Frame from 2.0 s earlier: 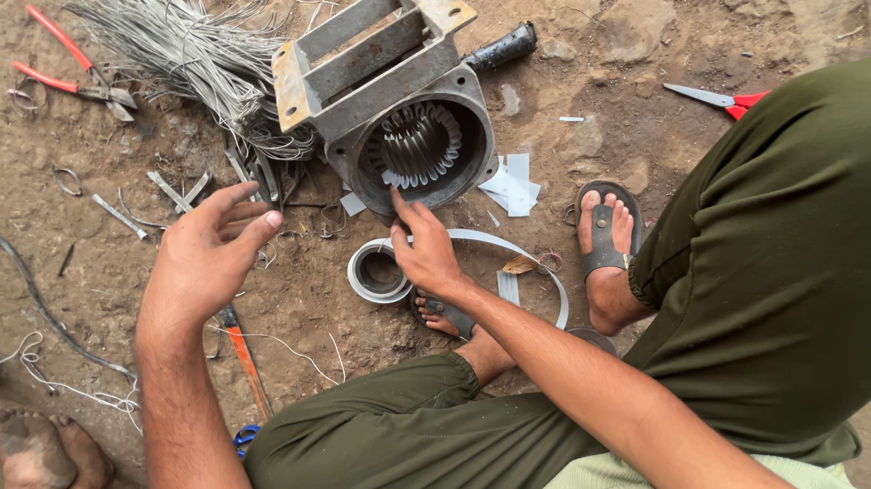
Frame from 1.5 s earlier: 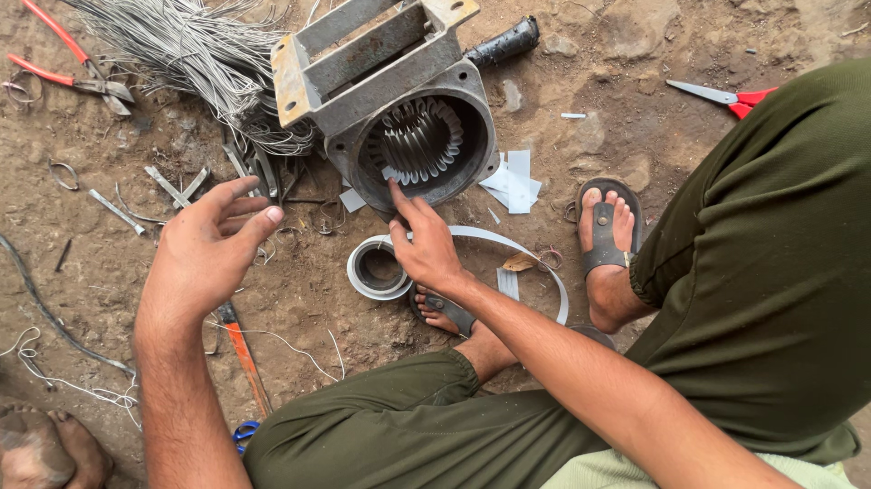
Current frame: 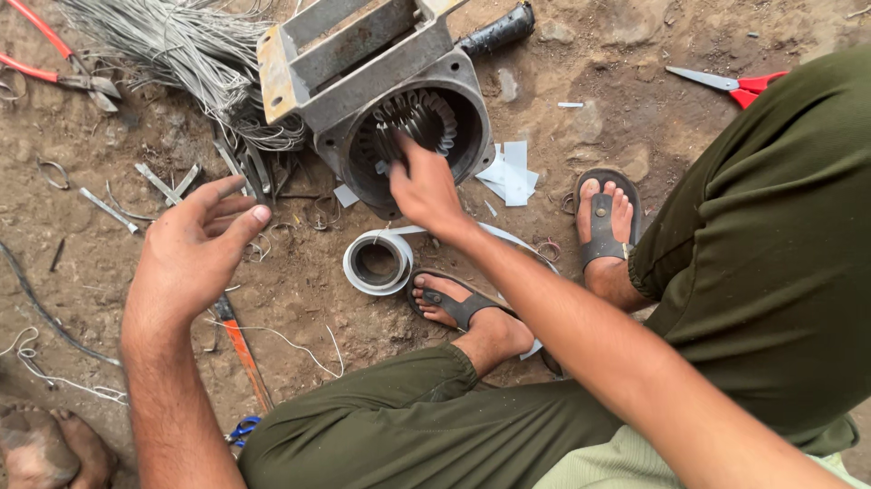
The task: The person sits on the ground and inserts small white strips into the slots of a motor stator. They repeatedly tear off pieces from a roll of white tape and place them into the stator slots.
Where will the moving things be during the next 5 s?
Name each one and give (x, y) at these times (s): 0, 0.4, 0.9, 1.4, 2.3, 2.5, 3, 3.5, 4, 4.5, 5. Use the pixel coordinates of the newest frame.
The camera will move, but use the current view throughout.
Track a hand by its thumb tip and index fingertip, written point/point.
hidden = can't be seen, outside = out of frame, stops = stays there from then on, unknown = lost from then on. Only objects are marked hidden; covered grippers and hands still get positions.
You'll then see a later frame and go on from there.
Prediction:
left hand: (263, 214)/(239, 178) (267, 210)/(246, 176) (276, 160)/(288, 158) (291, 118)/(299, 113) (306, 128)/(322, 121) (305, 104)/(323, 97) (308, 104)/(323, 97) (308, 102)/(323, 95) (313, 99)/(328, 91) (317, 104)/(334, 98) (329, 103)/(340, 98)
right hand: (400, 165)/(397, 132) (392, 148)/(386, 128) (398, 164)/(394, 147) (400, 163)/(386, 126) (398, 174)/(387, 129) (397, 181)/(385, 122) (402, 171)/(389, 115) (405, 173)/(390, 115) (398, 178)/(390, 131) (387, 200)/(379, 154) (383, 195)/(379, 159)

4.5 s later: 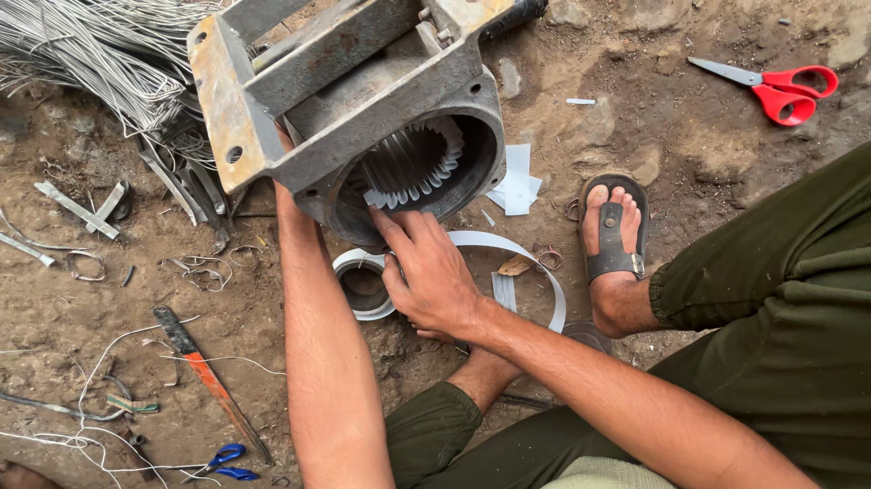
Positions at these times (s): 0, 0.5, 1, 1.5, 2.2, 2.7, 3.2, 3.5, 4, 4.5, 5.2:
grey metal motor stator housing: (354, 106) (353, 107) (353, 107) (366, 105) (383, 133) stops
small white insulation strip: hidden hidden hidden hidden hidden hidden hidden hidden (506, 237) (403, 346) (363, 468)
left hand: (278, 114)/(298, 101) (294, 112)/(306, 101) (292, 99)/(303, 87) (261, 124)/(287, 105) outside/(47, 460) outside outside outside outside outside/(249, 478) (306, 487)/(306, 455)
right hand: (392, 261)/(378, 205) (387, 256)/(377, 207) (394, 247)/(384, 209) (423, 286)/(413, 260) (477, 277)/(477, 262) (493, 272)/(496, 227) (506, 290)/(508, 239) (509, 286)/(515, 243) (510, 283)/(519, 245) (427, 368)/(416, 324) (390, 480)/(379, 440)

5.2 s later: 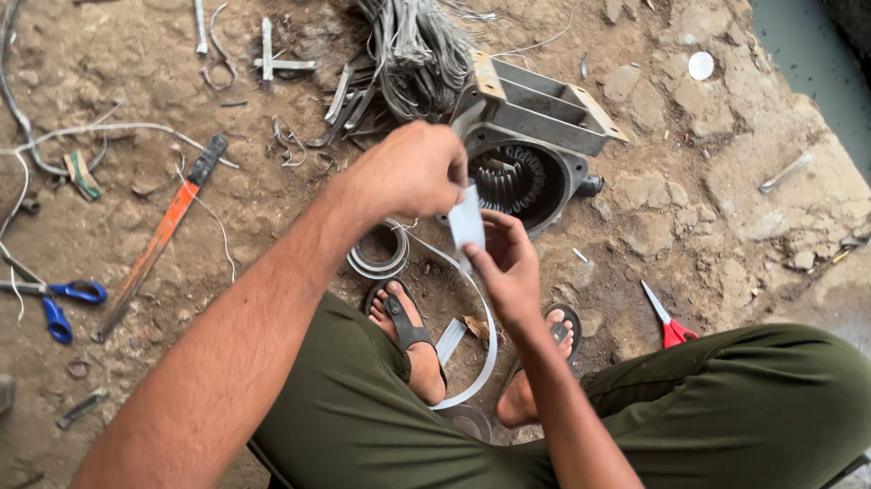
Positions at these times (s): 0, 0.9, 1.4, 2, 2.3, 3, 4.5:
grey metal motor stator housing: (531, 147) (531, 147) (531, 147) (531, 147) (531, 147) (531, 147) (531, 124)
small white insulation strip: (467, 224) (477, 262) (468, 261) (458, 238) (456, 233) (495, 240) (605, 168)
left hand: (449, 198)/(455, 189) (461, 215)/(453, 213) (456, 214)/(452, 209) (454, 199)/(454, 195) (453, 199)/(450, 199) (504, 214)/(501, 209) (605, 38)/(564, 39)
right hand: (466, 247)/(477, 224) (477, 239)/(466, 242) (479, 240)/(469, 223) (463, 249)/(460, 216) (462, 257)/(463, 218) (469, 248)/(472, 228) (589, 157)/(582, 173)

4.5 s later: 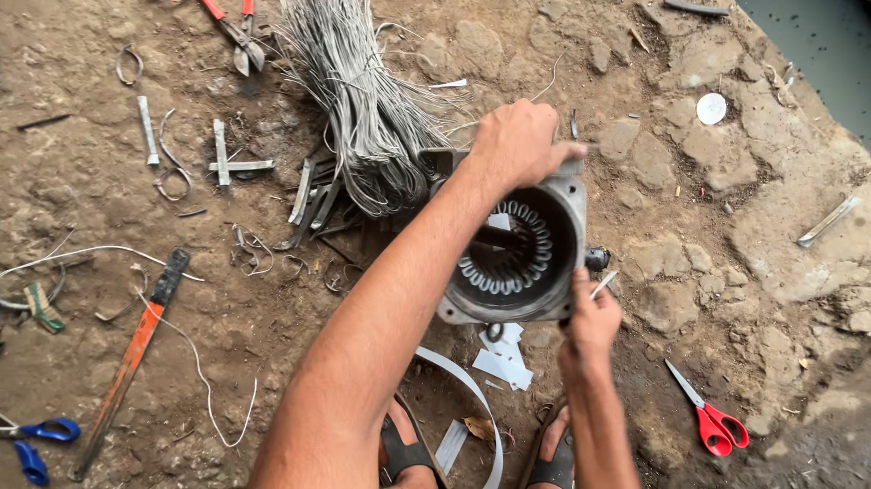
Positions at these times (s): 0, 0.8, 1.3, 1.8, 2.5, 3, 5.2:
grey metal motor stator housing: (509, 238) (555, 177) (551, 250) (554, 310) (524, 308) stops
small white insulation strip: (603, 284) (652, 141) (655, 225) (647, 300) outside outside (487, 467)
left hand: (584, 150)/(536, 147) (547, 69)/(523, 88) (533, 185)/(492, 209) (515, 271)/(486, 270) (543, 487)/(496, 449) (445, 457)/(444, 436) outside/(464, 420)
right hand: (582, 271)/(576, 288) (629, 145)/(647, 183) (625, 231)/(644, 242) (622, 304)/(643, 299) (489, 477)/(510, 443) outside/(465, 484) unknown

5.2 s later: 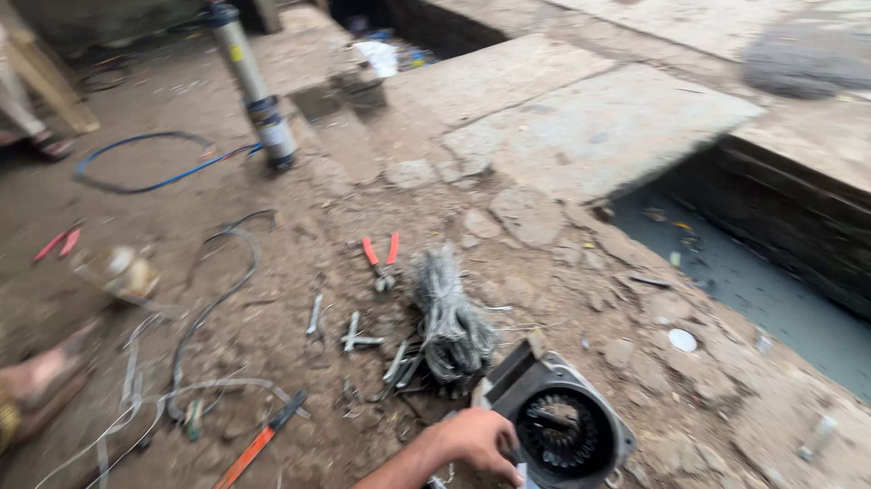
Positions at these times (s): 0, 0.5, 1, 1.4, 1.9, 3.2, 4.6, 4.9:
small white insulation strip: (521, 475) (521, 478) (521, 481) (521, 483) (523, 470) (529, 449) (529, 438) (532, 437)
left hand: (517, 481)/(507, 451) (520, 459)/(518, 450) (532, 466)/(524, 454) (527, 464)/(523, 463) (532, 443)/(514, 451) (483, 349)/(479, 352) (497, 368)/(485, 356) (497, 371)/(486, 358)

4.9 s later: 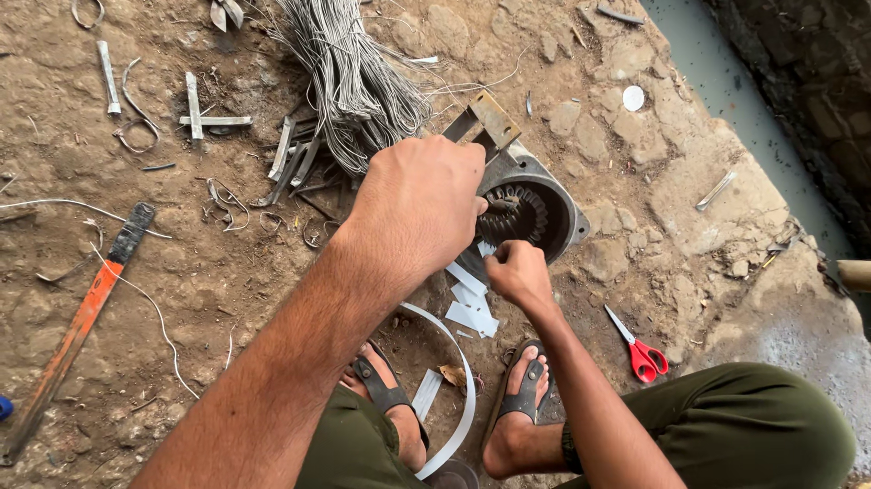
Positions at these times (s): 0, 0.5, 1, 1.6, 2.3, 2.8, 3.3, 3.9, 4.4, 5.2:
right hand: (488, 258)/(495, 263) (488, 253)/(494, 254) (487, 253)/(495, 261) (484, 242)/(493, 249) (475, 281)/(491, 252) (476, 284)/(491, 253) (478, 284)/(489, 253) (474, 283)/(490, 253) (476, 282)/(491, 253) (507, 243)/(508, 214)

